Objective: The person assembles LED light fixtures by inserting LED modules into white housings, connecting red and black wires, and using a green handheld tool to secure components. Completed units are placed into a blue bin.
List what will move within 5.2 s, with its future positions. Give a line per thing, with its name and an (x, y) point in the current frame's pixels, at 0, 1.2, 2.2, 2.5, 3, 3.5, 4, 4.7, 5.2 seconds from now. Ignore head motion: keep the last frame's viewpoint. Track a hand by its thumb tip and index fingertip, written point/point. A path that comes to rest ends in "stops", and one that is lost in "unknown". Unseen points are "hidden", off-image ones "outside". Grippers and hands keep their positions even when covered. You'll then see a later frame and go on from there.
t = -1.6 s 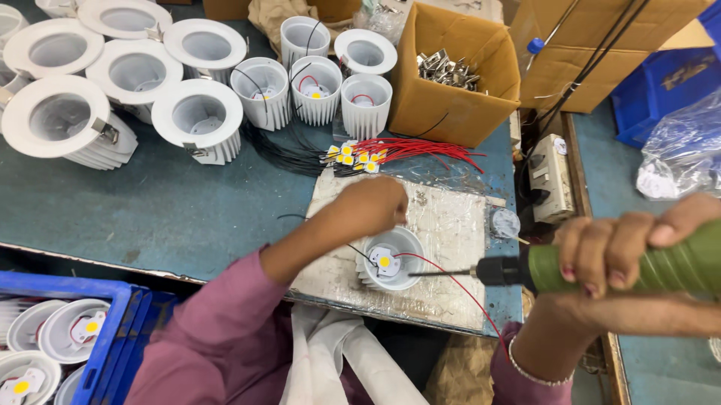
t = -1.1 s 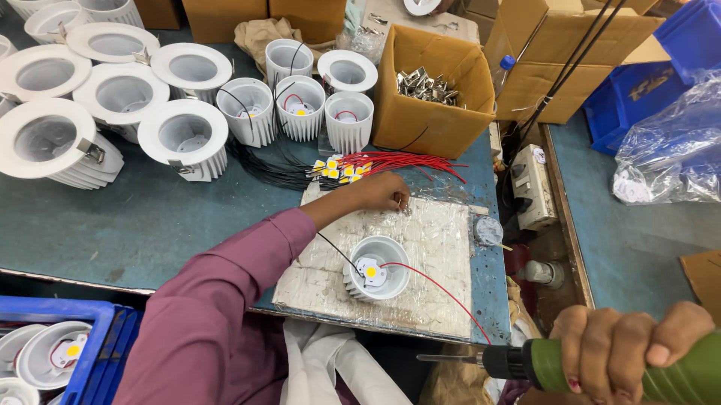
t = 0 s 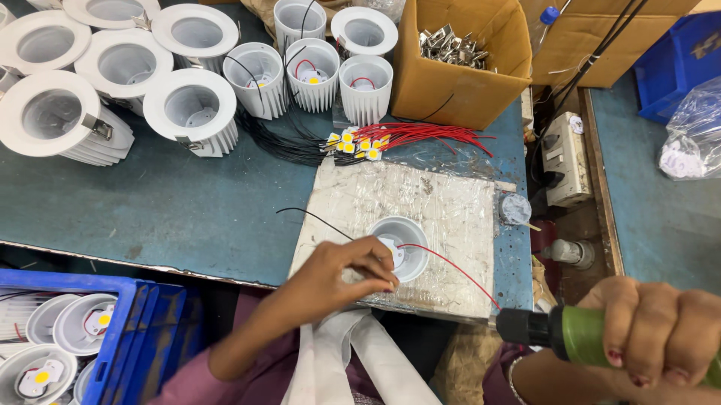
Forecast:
green electric screwdriver: (614, 337) (615, 292) (601, 270) (597, 266) (601, 261) (594, 258) (585, 252) (559, 236) (550, 236)
left hand: (390, 287)/(389, 269) (391, 298)/(352, 253) (393, 279)/(349, 209) (369, 287)/(368, 207) (383, 247)/(397, 240) (381, 267)/(386, 239) (380, 269)/(385, 248) (380, 268)/(387, 252) (378, 264)/(387, 252)
right hand: outside/(697, 356) outside/(692, 285) outside/(655, 256) outside/(635, 253) outside/(612, 252) outside/(601, 244) outside/(592, 239) (627, 296)/(518, 228) (596, 299)/(495, 222)

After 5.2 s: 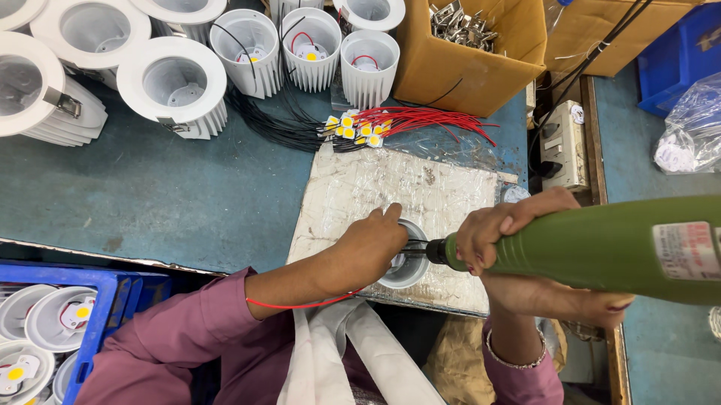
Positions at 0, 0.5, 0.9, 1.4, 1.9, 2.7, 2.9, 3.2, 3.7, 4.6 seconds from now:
green electric screwdriver: (580, 245) (575, 235) (572, 242) (577, 240) (606, 227) (563, 220) (556, 227) (556, 241) (558, 236) (552, 220)
left hand: (381, 260)/(390, 248) (385, 260)/(392, 247) (385, 257)/(390, 248) (388, 256)/(395, 249) (354, 280)/(375, 193) (396, 292)/(398, 213) stops
right hand: (635, 317)/(517, 225) (616, 301)/(495, 217) (627, 318)/(507, 226) (620, 309)/(498, 225) (691, 287)/(553, 208) (634, 282)/(493, 210) (611, 287)/(485, 231) (565, 279)/(465, 236) (643, 302)/(474, 234) (599, 286)/(466, 222)

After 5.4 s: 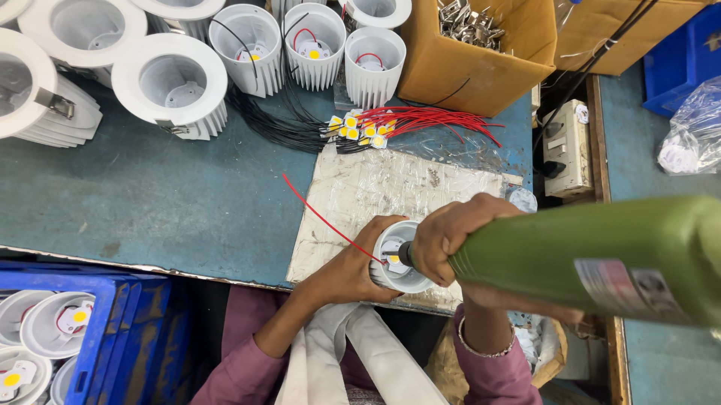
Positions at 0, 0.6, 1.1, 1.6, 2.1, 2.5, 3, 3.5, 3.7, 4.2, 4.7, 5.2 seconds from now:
green electric screwdriver: hidden hidden (599, 299) (573, 301) (467, 195) (560, 263) (700, 388) outside outside outside stops
white ribbed housing with wired LED module: (402, 256) (404, 257) (401, 258) (403, 256) (406, 256) (402, 258) (402, 260) (401, 265) (398, 271) (403, 278) (400, 284) (404, 286)
left hand: (395, 295)/(403, 219) (395, 297)/(404, 222) (394, 297)/(400, 221) (394, 295)/(400, 219) (396, 296)/(401, 220) (397, 295)/(401, 221) (400, 302)/(399, 223) (400, 305)/(390, 227) (400, 303)/(383, 232) (382, 304)/(383, 241) (376, 284)/(378, 225) (380, 290)/(381, 228)
right hand: (589, 326)/(458, 246) (606, 325)/(476, 237) (685, 319)/(556, 241) (678, 329)/(557, 254) (548, 277)/(559, 259) (533, 245)/(543, 230) (527, 239)/(539, 232) outside (652, 289)/(660, 282) (415, 296)/(422, 264) (411, 297)/(428, 264) (482, 307)/(469, 282)

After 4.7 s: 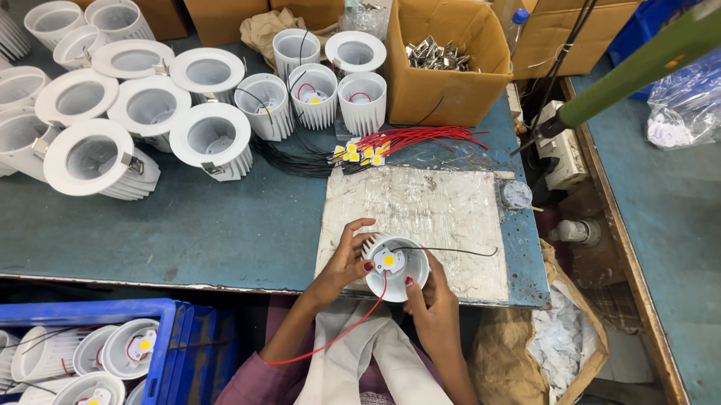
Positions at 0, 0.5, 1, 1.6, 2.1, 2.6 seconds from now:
left hand: (372, 267)/(372, 221) (377, 273)/(376, 224) (379, 273)/(374, 223) (380, 276)/(373, 223) (381, 280)/(375, 224) (395, 289)/(392, 234)
right hand: (411, 281)/(423, 251) (467, 274)/(455, 256) (422, 282)/(428, 275) (415, 275)/(422, 272) (409, 273)/(414, 268) (403, 266)/(407, 265)

